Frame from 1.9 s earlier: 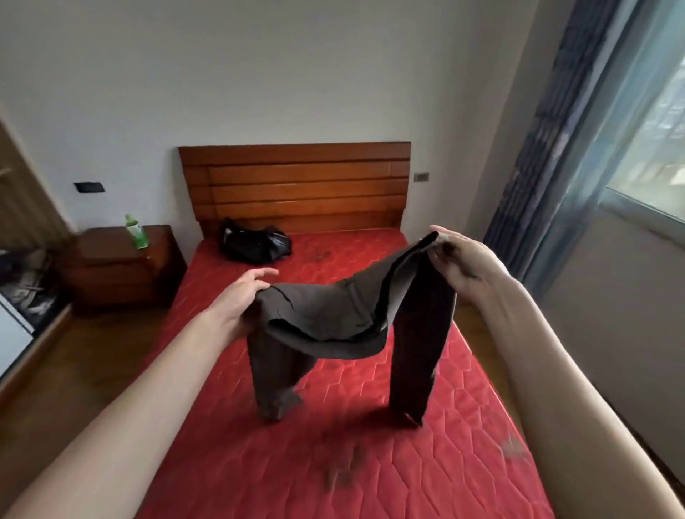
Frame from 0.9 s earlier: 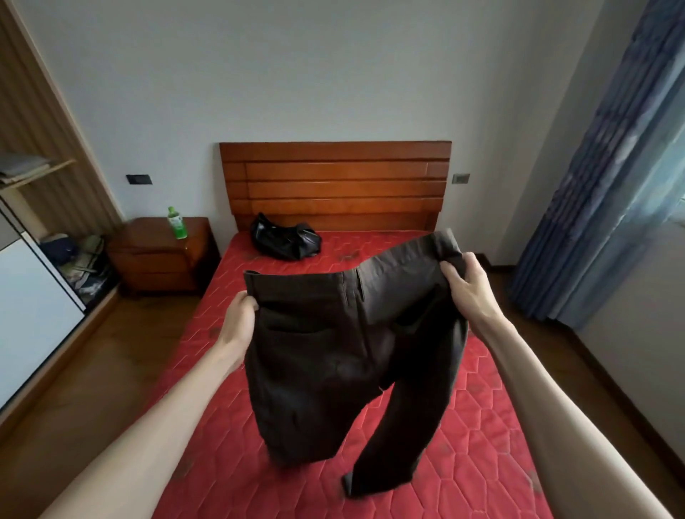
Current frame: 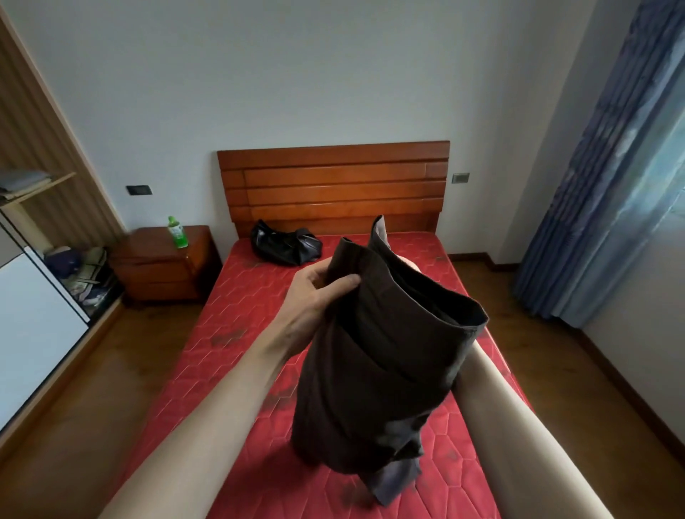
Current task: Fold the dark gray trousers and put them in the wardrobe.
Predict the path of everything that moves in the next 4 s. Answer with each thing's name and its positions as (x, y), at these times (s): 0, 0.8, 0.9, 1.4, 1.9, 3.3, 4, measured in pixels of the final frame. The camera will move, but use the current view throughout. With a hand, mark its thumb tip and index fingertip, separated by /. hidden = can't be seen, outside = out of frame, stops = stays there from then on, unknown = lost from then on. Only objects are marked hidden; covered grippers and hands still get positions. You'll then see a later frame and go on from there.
dark gray trousers: (375, 364) (361, 361) (354, 353) (358, 355) (343, 312) (353, 454) (358, 468)
left hand: (360, 280)/(364, 269) (345, 256)/(344, 249) (337, 248)/(338, 241) (308, 276)/(315, 258) (299, 211)/(307, 208) outside outside
right hand: (433, 291)/(411, 314) (444, 244)/(385, 262) (414, 257)/(390, 256) (371, 269)/(374, 263) (366, 211)/(367, 204) outside outside/(373, 518)

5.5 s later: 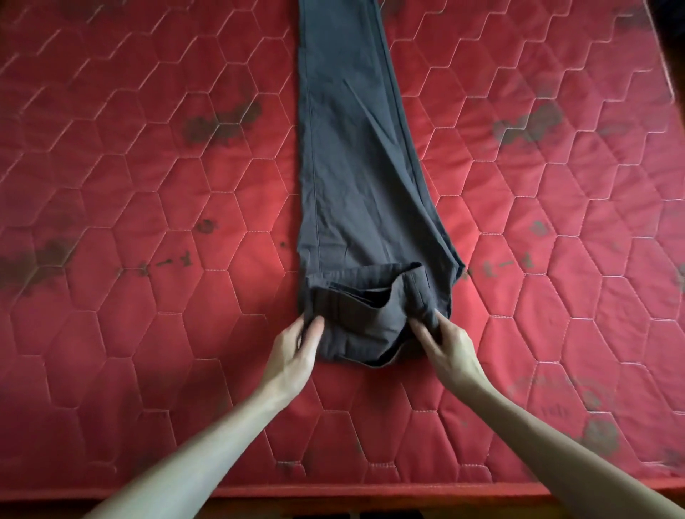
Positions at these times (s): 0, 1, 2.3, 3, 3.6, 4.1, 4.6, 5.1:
dark gray trousers: (366, 225) (367, 195) (370, 233) (366, 234) (366, 234) (369, 241) (365, 242) (362, 234)
left hand: (323, 321)/(335, 312) (361, 321)/(363, 278) (315, 317)/(331, 339) (305, 310)/(299, 286) (291, 330)/(332, 278) (303, 281)/(315, 299) (328, 270)/(306, 264) (344, 286)/(340, 241)
right hand: (413, 321)/(423, 335) (390, 302)/(395, 263) (448, 316)/(451, 321) (464, 282)/(461, 268) (464, 316)/(420, 289) (461, 290)/(447, 289) (429, 237)/(419, 239) (395, 262)/(402, 221)

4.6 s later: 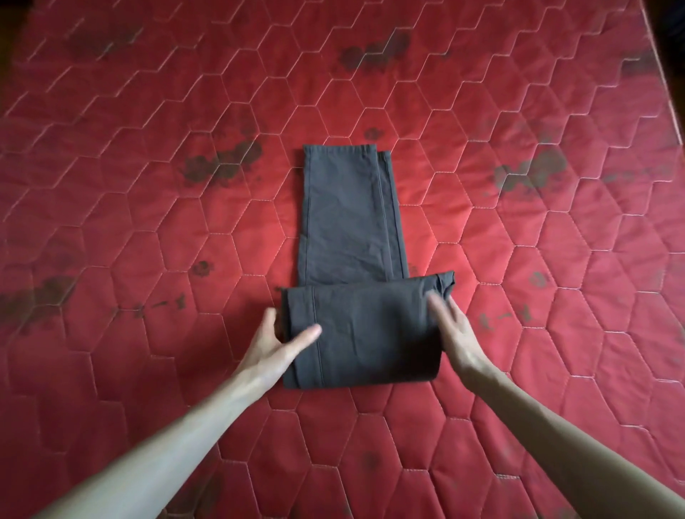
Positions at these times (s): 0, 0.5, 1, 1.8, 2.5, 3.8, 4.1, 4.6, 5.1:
dark gray trousers: (359, 294) (356, 285) (356, 285) (358, 291) (338, 296) (336, 287) (335, 295) (332, 301) (309, 312)
left hand: (319, 326)/(298, 315) (337, 339)/(334, 292) (260, 330)/(318, 300) (292, 298)/(309, 300) (316, 327)/(309, 332) (250, 281)/(272, 284) (299, 284)/(275, 295) (313, 312)/(293, 298) (281, 334)/(270, 305)
right hand: (424, 294)/(414, 292) (389, 315)/(397, 274) (447, 324)/(411, 297) (428, 292)/(429, 310) (401, 283)/(398, 276) (389, 269)/(401, 281) (380, 275)/(394, 270) (372, 275)/(391, 247) (353, 257)/(352, 273)

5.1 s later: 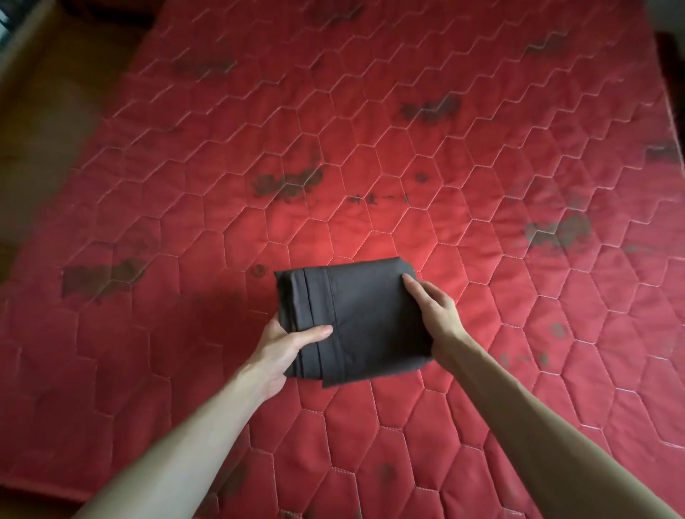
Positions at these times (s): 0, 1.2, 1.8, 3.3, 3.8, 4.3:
dark gray trousers: (355, 321) hidden hidden hidden outside outside

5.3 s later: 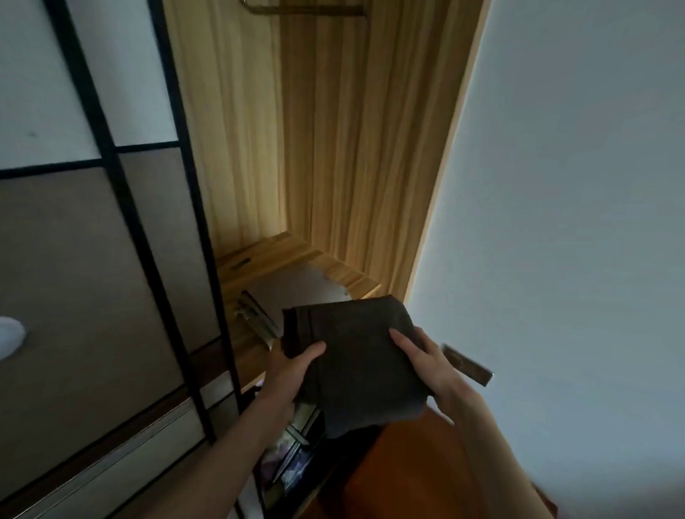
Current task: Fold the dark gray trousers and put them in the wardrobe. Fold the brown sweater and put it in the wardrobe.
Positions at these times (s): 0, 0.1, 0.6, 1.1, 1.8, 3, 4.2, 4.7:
dark gray trousers: (356, 362) (359, 343) (314, 297) (299, 283) (299, 295) (325, 300) (325, 300) hidden
left hand: (328, 342)/(310, 328) (330, 323)/(310, 315) (297, 285)/(270, 285) (284, 274)/(256, 278) (281, 292)/(245, 282) (312, 289)/(290, 270) outside/(622, 501) unknown
right hand: (392, 326)/(392, 328) (389, 306)/(389, 307) (340, 274)/(339, 275) (319, 255)/(319, 255) (322, 275)/(328, 264) (356, 268)/(361, 245) outside unknown

